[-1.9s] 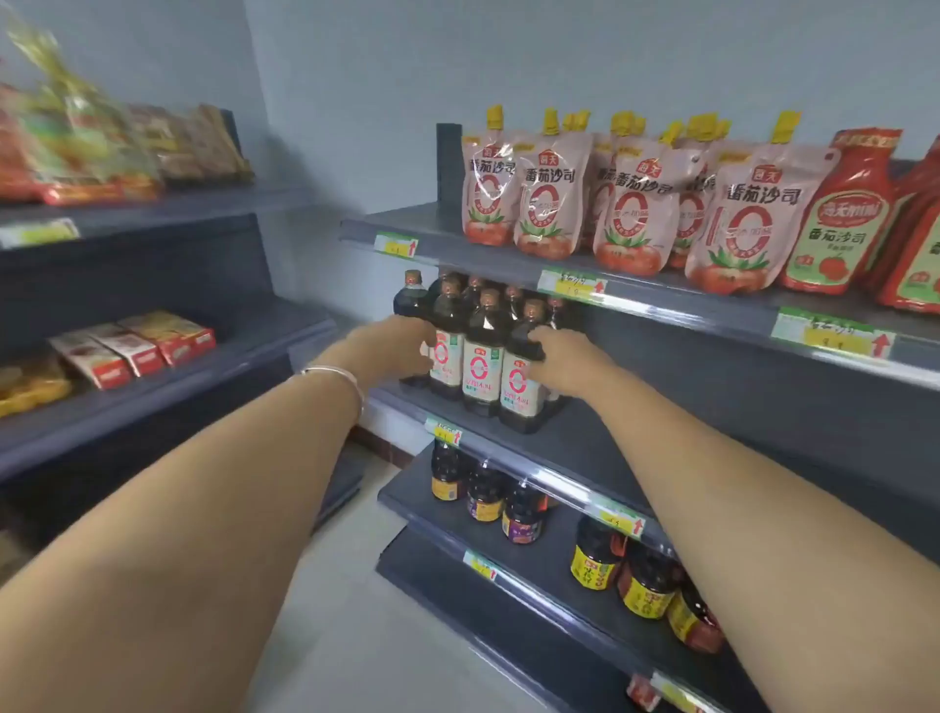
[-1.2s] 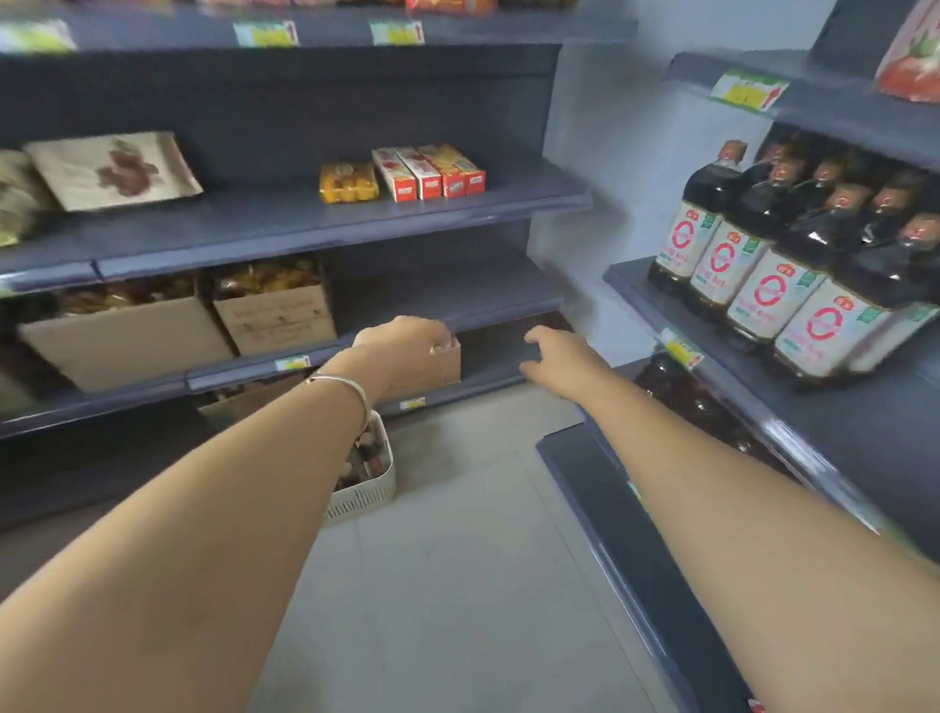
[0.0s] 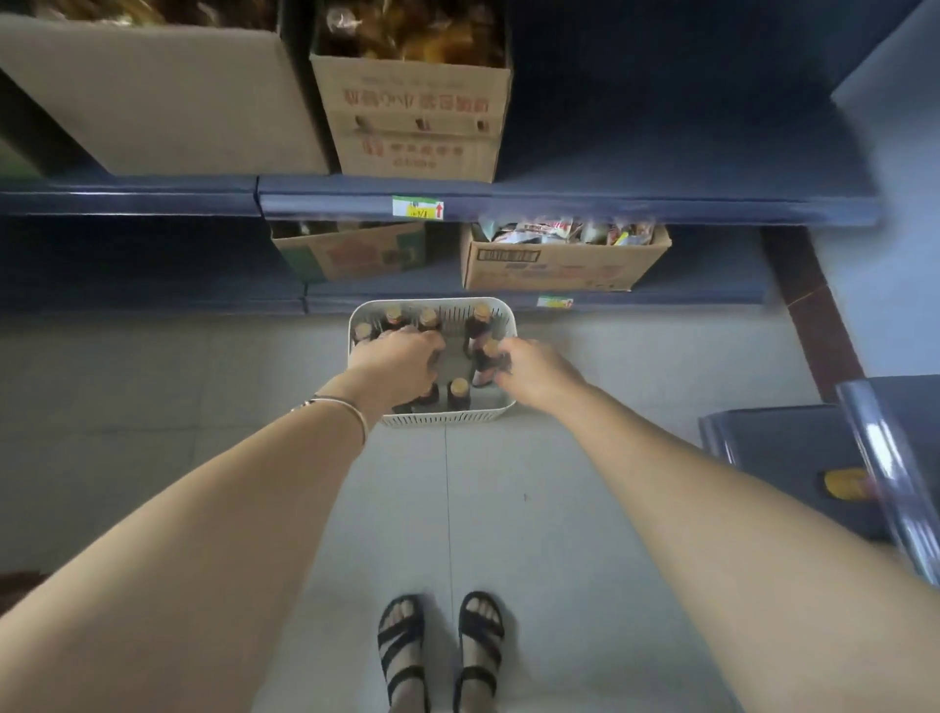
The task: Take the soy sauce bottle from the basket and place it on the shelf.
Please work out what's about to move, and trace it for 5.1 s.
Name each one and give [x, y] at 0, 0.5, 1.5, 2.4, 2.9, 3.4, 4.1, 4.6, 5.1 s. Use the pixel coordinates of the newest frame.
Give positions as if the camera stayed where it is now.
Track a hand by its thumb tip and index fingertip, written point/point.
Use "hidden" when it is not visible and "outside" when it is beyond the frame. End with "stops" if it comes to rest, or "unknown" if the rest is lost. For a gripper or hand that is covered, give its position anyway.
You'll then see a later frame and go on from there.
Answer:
red-label soy sauce bottle: [419, 356] [419, 356] [419, 339] [408, 341] [427, 298] [543, 128] hidden hidden hidden
red-label soy sauce bottle: [429, 320] [429, 320] hidden [431, 335] [463, 290] [613, 153] hidden hidden hidden
left hand: [430, 358]/[440, 342] [390, 352]/[398, 330] [426, 352]/[411, 334] [417, 349]/[400, 329] [443, 301]/[419, 283] [583, 137]/[545, 83] unknown
right hand: [495, 371]/[494, 354] [425, 358]/[428, 345] [445, 298]/[433, 307] [421, 351]/[428, 330] [440, 282]/[460, 279] [589, 113]/[621, 114] unknown

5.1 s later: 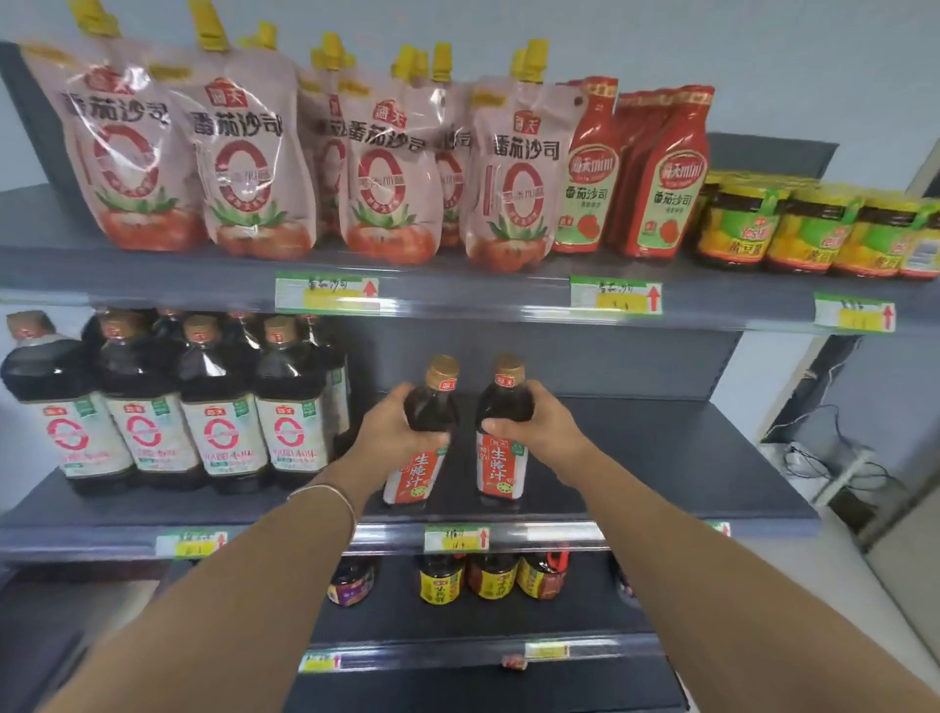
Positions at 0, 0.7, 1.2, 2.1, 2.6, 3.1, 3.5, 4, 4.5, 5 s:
red-label soy sauce bottle: [423, 435] [438, 414] [432, 399] [438, 383] [437, 373] stops
red-label soy sauce bottle: [504, 432] [463, 380] [450, 358] [454, 352] [444, 330] stops
left hand: [450, 437]/[429, 401] [447, 435]/[442, 392] [436, 419]/[430, 388] [445, 398]/[439, 368] [433, 412]/[403, 370] [239, 640]/[231, 593] outside unknown
right hand: [481, 421]/[498, 393] [450, 391]/[451, 357] [440, 382]/[446, 359] [444, 382]/[447, 367] [450, 381]/[462, 369] [356, 509]/[379, 481] outside outside outside outside

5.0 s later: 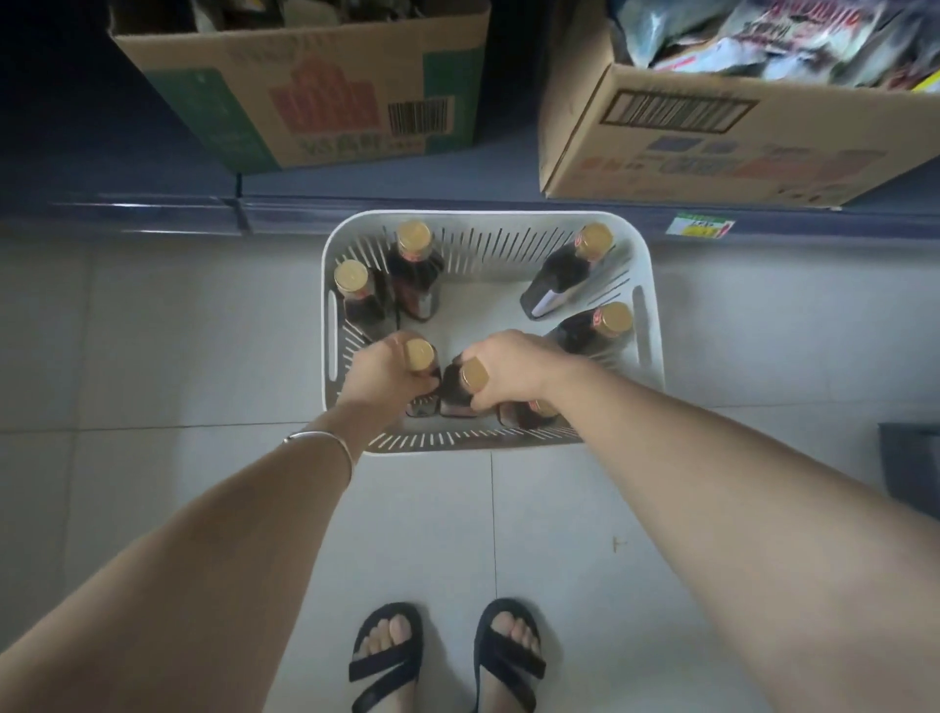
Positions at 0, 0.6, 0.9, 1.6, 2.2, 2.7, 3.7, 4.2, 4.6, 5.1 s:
red-label soy sauce bottle: [421, 378] [432, 283] hidden hidden hidden hidden hidden hidden hidden hidden
red-label soy sauce bottle: [463, 385] [529, 308] hidden hidden hidden hidden hidden hidden hidden hidden
left hand: [434, 386]/[422, 348] [466, 257]/[436, 185] unknown
right hand: [469, 409]/[457, 369] [528, 287]/[558, 279] unknown

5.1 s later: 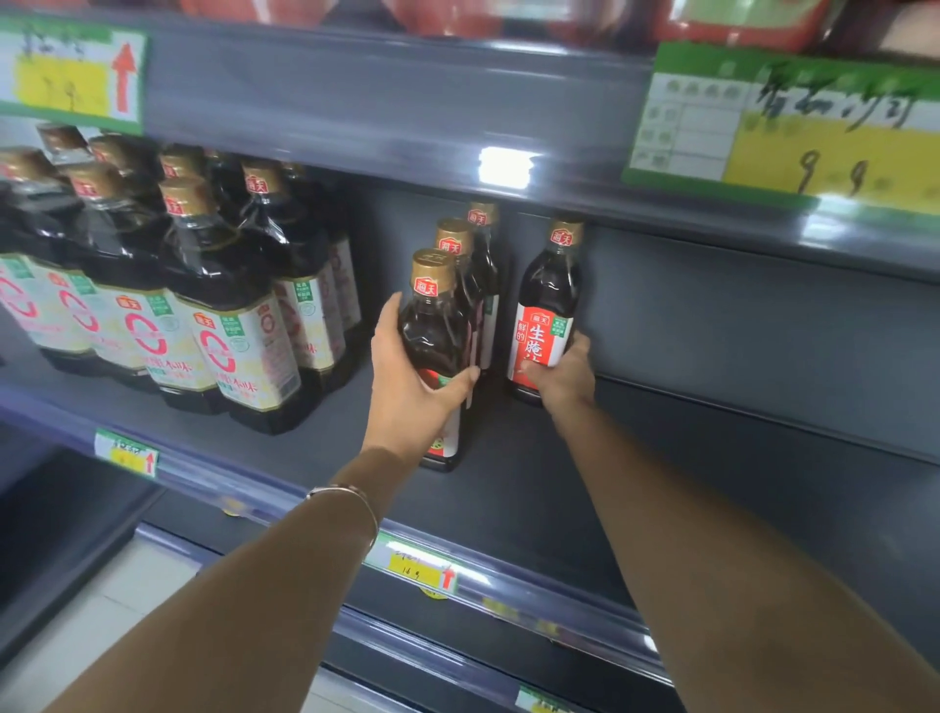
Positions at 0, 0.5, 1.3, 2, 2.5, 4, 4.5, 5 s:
red-label soy sauce bottle: [436, 360] [431, 359] [428, 353] [416, 361] [414, 350] stops
red-label soy sauce bottle: [545, 315] [547, 309] [555, 312] [556, 302] [573, 302] stops
left hand: [474, 376]/[406, 296] [470, 390]/[402, 318] [460, 387]/[378, 301] [455, 390]/[363, 308] [355, 473]/[348, 442] outside outside outside
right hand: [523, 364]/[566, 337] [521, 360]/[568, 352] [546, 375]/[568, 353] [526, 381]/[594, 362] [495, 428]/[539, 405] outside outside outside

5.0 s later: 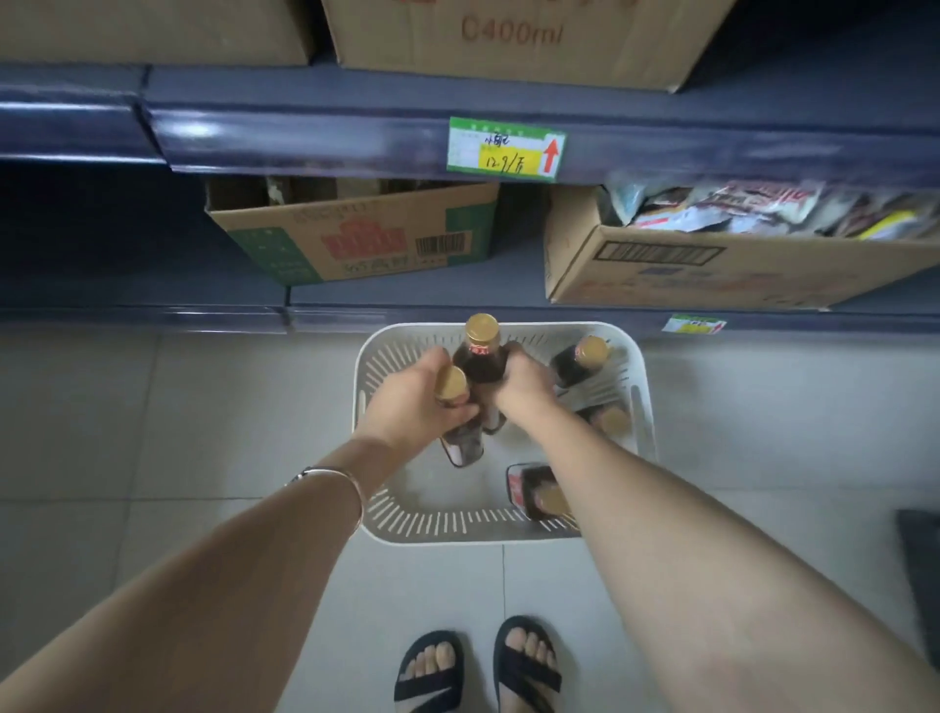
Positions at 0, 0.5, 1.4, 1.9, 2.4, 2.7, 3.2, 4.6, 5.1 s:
red-label soy sauce bottle: [482, 368] [838, 106] hidden hidden hidden hidden hidden hidden hidden
right hand: [467, 383]/[490, 370] [776, 198]/[738, 218] unknown

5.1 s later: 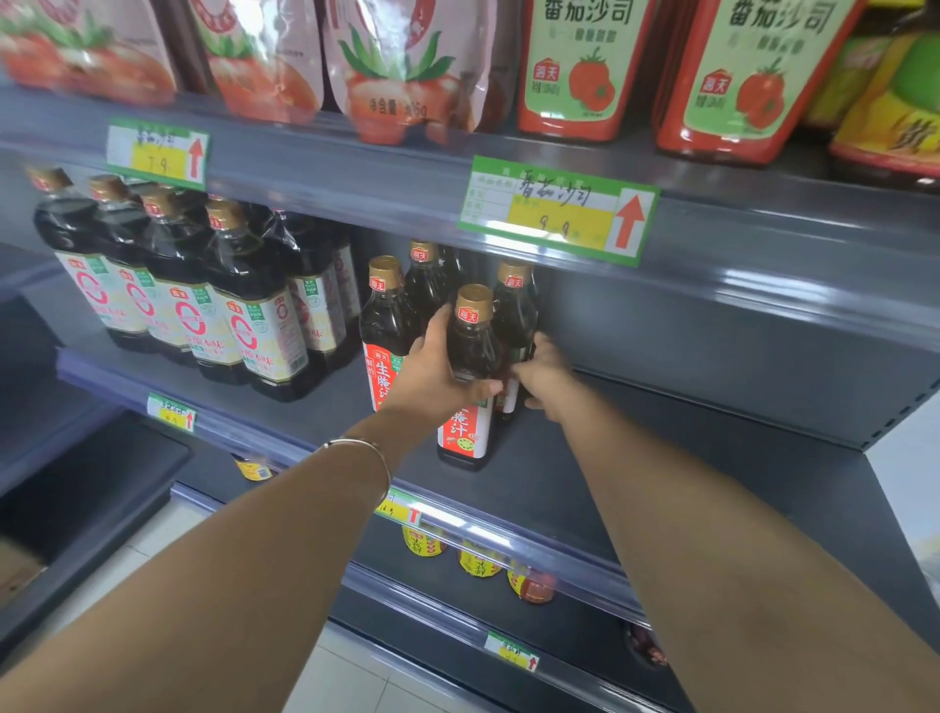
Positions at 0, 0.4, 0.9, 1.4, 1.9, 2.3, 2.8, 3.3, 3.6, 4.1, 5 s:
red-label soy sauce bottle: [513, 335] [511, 335] [486, 321] stops
left hand: [501, 387]/[453, 304] [490, 375]/[460, 322] [399, 439]/[369, 372] outside outside outside outside outside outside outside outside
right hand: [505, 364]/[513, 342] [503, 353]/[512, 340] [503, 389]/[542, 380] outside outside outside outside outside outside outside outside

